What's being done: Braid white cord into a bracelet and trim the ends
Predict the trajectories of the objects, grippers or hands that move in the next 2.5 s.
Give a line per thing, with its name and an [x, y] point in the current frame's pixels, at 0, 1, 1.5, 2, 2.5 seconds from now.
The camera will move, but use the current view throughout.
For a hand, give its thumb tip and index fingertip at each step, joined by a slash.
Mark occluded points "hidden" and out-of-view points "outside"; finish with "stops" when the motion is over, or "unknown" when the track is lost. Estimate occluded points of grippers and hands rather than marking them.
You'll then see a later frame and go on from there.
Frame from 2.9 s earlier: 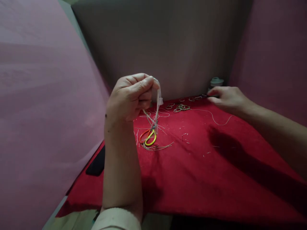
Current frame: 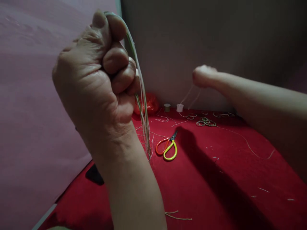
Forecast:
bundle of white and green cords: [137, 64] [145, 72] [131, 63] [162, 61] [201, 59]
single white cord: [196, 97] [162, 101] [212, 65] outside [244, 140]
left hand: [98, 15]/[122, 26] [111, 26]/[119, 43] [91, 11]/[114, 30] unknown
right hand: [194, 83]/[195, 83] [161, 92]/[163, 90] [195, 21]/[198, 23] [304, 3]/[299, 9] [226, 112]/[223, 115]

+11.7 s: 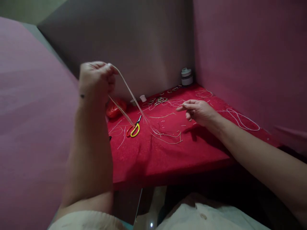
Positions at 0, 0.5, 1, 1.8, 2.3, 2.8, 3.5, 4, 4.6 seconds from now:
bundle of white and green cords: [122, 78] [132, 112] [131, 117] [145, 125] [131, 123] [115, 128] [133, 114] [146, 73] [160, 99]
single olive-green cord: [161, 117] [179, 113] [179, 114] [173, 116] [185, 111] [191, 97] [184, 115] stops
left hand: [118, 64]/[117, 72] [123, 108]/[122, 109] [123, 112]/[122, 112] [144, 112]/[144, 115] [120, 118]/[117, 118] [96, 117]/[96, 116] [131, 115]/[129, 119] [129, 83]/[130, 85] [148, 107]/[148, 107]
right hand: [182, 105]/[184, 106] [232, 127]/[233, 121] [249, 103]/[246, 97] [181, 109]/[182, 109] [211, 88]/[221, 91] [215, 62]/[213, 57] [137, 121]/[139, 124] [165, 57]/[170, 64] [178, 93]/[173, 93]

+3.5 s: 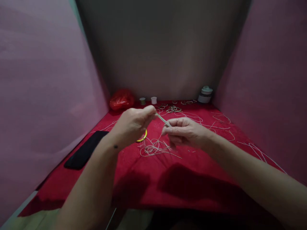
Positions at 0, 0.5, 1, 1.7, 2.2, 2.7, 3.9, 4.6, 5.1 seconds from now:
bundle of white and green cords: [162, 119] [175, 78] [173, 108] [171, 109] stops
single olive-green cord: [222, 130] [222, 130] [222, 130] [222, 130] [205, 129] [219, 130] [178, 139] [185, 150] [185, 158]
left hand: [155, 119]/[154, 123] [153, 81]/[153, 84] [159, 112]/[157, 111] [177, 122]/[174, 125] [185, 122]/[185, 124] [177, 122]/[176, 124] [133, 143]/[129, 146] [163, 198]/[156, 209] [188, 218]/[185, 223]
right hand: [166, 130]/[164, 134] [201, 70]/[200, 77] [193, 108]/[187, 106] [211, 121]/[210, 123] [199, 132]/[191, 125] [209, 131]/[210, 134] [205, 141]/[206, 145] [232, 200]/[232, 207] [211, 229]/outside

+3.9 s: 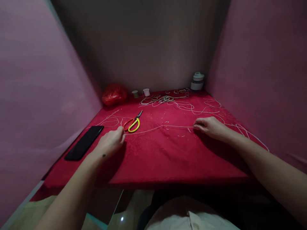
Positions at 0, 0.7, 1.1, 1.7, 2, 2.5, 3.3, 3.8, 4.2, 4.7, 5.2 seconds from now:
single white cord: [186, 107] [186, 107] [186, 107] [186, 107] [186, 107] [186, 107] [186, 107] [186, 107] [190, 107] [184, 98] [187, 57]
left hand: [125, 134]/[123, 138] [152, 177]/[147, 186] [172, 190]/[171, 195] [179, 194]/[176, 198] [179, 194]/[176, 196] [157, 194]/[162, 193] [166, 126]/[167, 128] [166, 126]/[167, 128] [166, 125]/[166, 129] [170, 122]/[169, 109] [130, 70]/[137, 78]
right hand: [194, 126]/[195, 130] [211, 173]/[212, 178] [192, 197]/[195, 201] [192, 191]/[192, 193] [191, 187]/[190, 189] [198, 195]/[195, 193] [197, 108]/[196, 110] [200, 107]/[199, 109] [198, 110]/[197, 111] [188, 91]/[191, 91] [250, 55]/[255, 55]

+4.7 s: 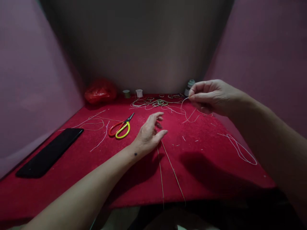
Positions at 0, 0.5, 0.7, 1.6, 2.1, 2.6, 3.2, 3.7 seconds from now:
single white cord: [184, 105] [201, 62] [169, 80] [159, 135] [160, 138] [160, 135] [159, 134] [159, 132]
left hand: [167, 130]/[166, 115] [131, 64]/[142, 77] [93, 79]/[105, 85] [143, 174]/[140, 175] [160, 223]/[157, 224] [160, 213]/[163, 212] [158, 222]/[161, 208] [154, 218]/[157, 212]
right hand: [189, 99]/[192, 99] [262, 70]/[270, 72] [231, 92]/[235, 94] [210, 171]/[208, 171] [204, 216]/[201, 213] [194, 212]/[190, 211] [199, 217]/[195, 205] [193, 207]/[191, 207]

